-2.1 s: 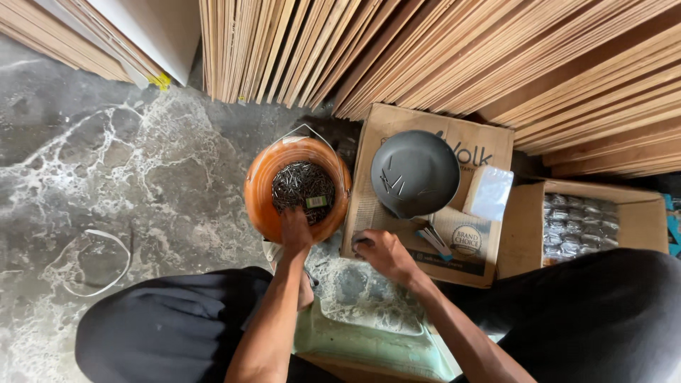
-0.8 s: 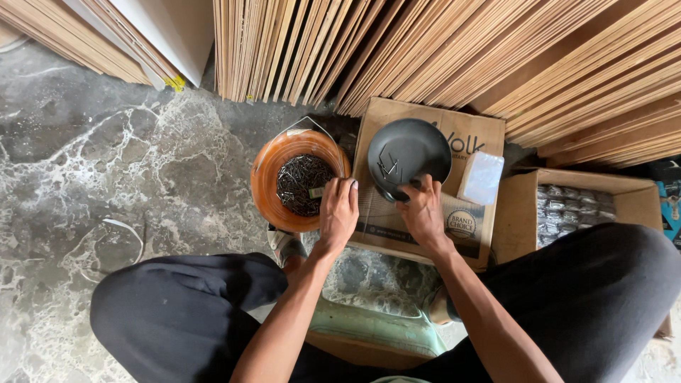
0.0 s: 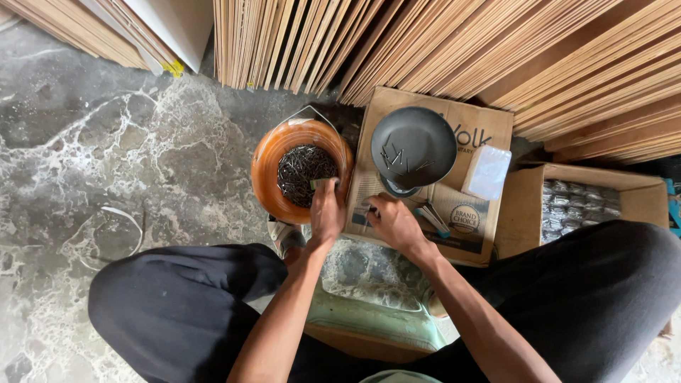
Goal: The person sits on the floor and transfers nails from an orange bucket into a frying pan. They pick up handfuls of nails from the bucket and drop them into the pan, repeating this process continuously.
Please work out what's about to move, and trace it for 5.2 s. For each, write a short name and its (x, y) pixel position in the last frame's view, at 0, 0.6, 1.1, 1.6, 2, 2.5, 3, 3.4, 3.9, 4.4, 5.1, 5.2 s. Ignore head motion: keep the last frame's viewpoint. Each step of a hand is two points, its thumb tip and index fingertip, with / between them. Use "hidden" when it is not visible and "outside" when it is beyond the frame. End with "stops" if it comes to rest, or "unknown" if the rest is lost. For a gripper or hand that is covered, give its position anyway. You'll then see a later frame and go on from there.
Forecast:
small green staple box: (318, 184) (318, 184) (326, 182) (334, 179) (366, 211) (441, 196) stops
pinch of steel nails: hidden hidden hidden hidden hidden hidden hidden hidden hidden hidden (318, 173) (331, 170)
left hand: (338, 191)/(340, 184) (321, 206)/(318, 193) (315, 188)/(316, 176) (336, 184)/(335, 175) (341, 212)/(340, 192) (330, 198)/(326, 187) (316, 206)/(317, 195) (319, 197)/(322, 196) (325, 195)/(324, 192) (326, 196)/(327, 194) (323, 164)/(322, 172) (329, 165)/(332, 166)
right hand: (366, 216)/(364, 204) (351, 227)/(354, 225) (348, 211)/(348, 208) (357, 188)/(365, 187) (372, 202)/(373, 208) (425, 200)/(440, 202) (357, 224)/(358, 227) (355, 213)/(354, 216) (352, 211)/(355, 216) (354, 207)/(355, 213) (351, 206)/(352, 208) (346, 196)/(346, 203)

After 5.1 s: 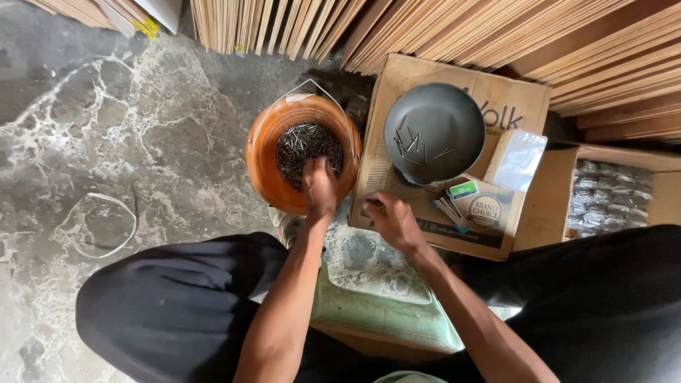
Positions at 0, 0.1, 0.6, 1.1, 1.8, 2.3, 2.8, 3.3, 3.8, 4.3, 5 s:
pinch of steel nails: (322, 161) (339, 162) (397, 174) hidden hidden hidden hidden hidden hidden hidden hidden
pinch of steel nails: hidden hidden hidden hidden hidden hidden (313, 170) (368, 182) (427, 161) hidden hidden
left hand: (328, 153)/(327, 158) (336, 157)/(339, 156) (391, 189)/(390, 176) (315, 196)/(311, 183) (323, 184)/(323, 180) (323, 180)/(325, 181) (315, 172)/(314, 169) (362, 171)/(369, 175) (357, 165)/(362, 151) (321, 190)/(319, 174) (323, 181)/(322, 180)
right hand: (362, 206)/(362, 206) (357, 197)/(356, 202) (411, 165)/(405, 165) (381, 192)/(376, 181) (367, 208)/(359, 203) (371, 209)/(363, 201) (363, 220)/(361, 211) (382, 185)/(368, 191) (438, 159)/(424, 163) (372, 213)/(361, 201) (370, 216)/(361, 204)

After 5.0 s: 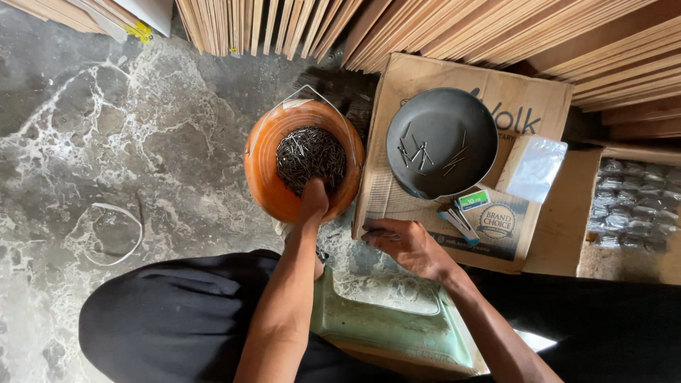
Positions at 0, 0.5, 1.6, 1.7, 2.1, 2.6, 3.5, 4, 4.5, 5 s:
pinch of steel nails: hidden hidden hidden hidden hidden hidden hidden (343, 161) (429, 190) hidden
left hand: (326, 189)/(326, 187) (326, 193)/(324, 198) (399, 205)/(407, 193) (402, 201)/(405, 196) (319, 194)/(320, 187) (324, 190)/(325, 184) (322, 186)/(318, 178) (345, 159)/(344, 157) (394, 200)/(401, 192) (312, 202)/(314, 196)
right hand: (372, 242)/(363, 227) (374, 238)/(363, 224) (414, 185)/(407, 199) (418, 185)/(408, 190) (418, 193)/(411, 181) (374, 221)/(367, 211) (368, 221)/(360, 212) (379, 233)/(370, 213) (442, 190)/(431, 182) (396, 228)/(387, 217)

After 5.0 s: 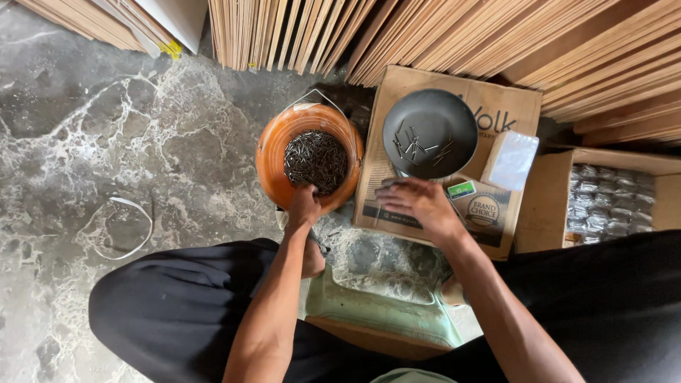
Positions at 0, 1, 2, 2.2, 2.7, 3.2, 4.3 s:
pinch of steel nails: hidden hidden (340, 153) (386, 163) (423, 158) hidden hidden
left hand: (316, 197)/(318, 192) (325, 196)/(326, 198) (345, 158)/(343, 153) (386, 168)/(384, 164) (365, 168)/(373, 154) (317, 197)/(318, 187) (323, 190)/(328, 188)
right hand: (391, 192)/(384, 186) (373, 196)/(366, 192) (373, 196)/(364, 191) (400, 159)/(386, 168) (434, 157)/(425, 154) (419, 161)/(411, 151) (370, 196)/(363, 190)

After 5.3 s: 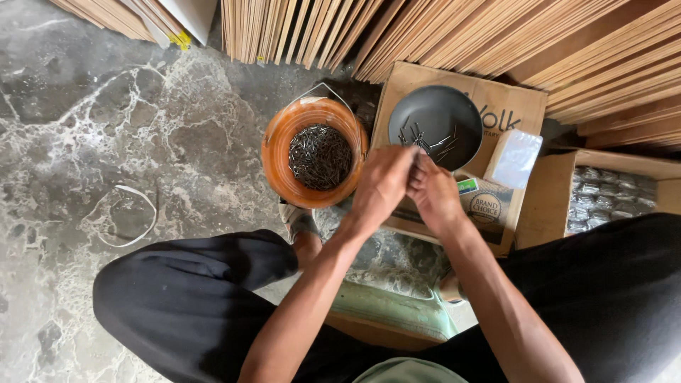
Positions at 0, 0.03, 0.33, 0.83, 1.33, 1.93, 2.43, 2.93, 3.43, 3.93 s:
pinch of steel nails: hidden hidden hidden hidden hidden hidden hidden (378, 167) (430, 155) hidden
left hand: (404, 161)/(417, 150) (408, 168)/(424, 156) (388, 168)/(393, 158) (323, 193)/(320, 182) (330, 186)/(338, 174) (339, 182)/(339, 179) (333, 174)/(335, 167) (376, 171)/(380, 161) (369, 164)/(378, 150) (322, 194)/(326, 182)
right hand: (424, 156)/(403, 163) (428, 158)/(408, 163) (441, 154)/(431, 153) (392, 178)/(385, 174) (375, 187)/(369, 182) (378, 186)/(371, 183) (378, 191)/(371, 185) (399, 156)/(388, 168) (444, 156)/(436, 152) (397, 172)/(390, 169)

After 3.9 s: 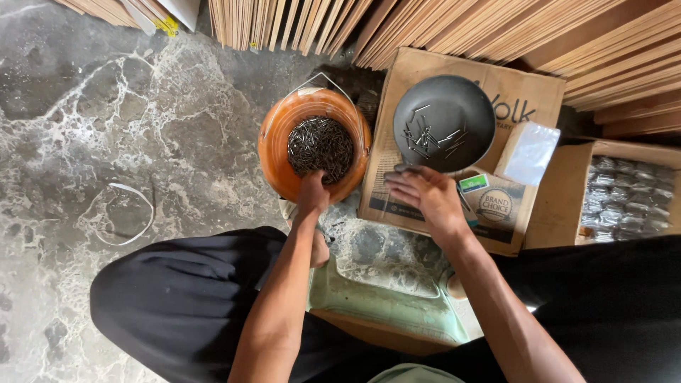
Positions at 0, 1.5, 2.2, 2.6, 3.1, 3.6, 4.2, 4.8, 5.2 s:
pinch of steel nails: hidden hidden (331, 166) (339, 162) (410, 170) hidden hidden hidden hidden
left hand: (324, 189)/(327, 176) (337, 173)/(338, 176) (335, 167)/(335, 166) (343, 169)/(345, 162) (400, 177)/(403, 171) (324, 179)/(327, 173) (330, 185)/(330, 183) stops
right hand: (405, 175)/(397, 170) (398, 195)/(390, 188) (386, 203)/(380, 192) (374, 207)/(369, 196) (415, 172)/(408, 171) (411, 175)/(405, 164) (387, 186)/(378, 179) (383, 188)/(374, 182) (382, 190)/(373, 183)

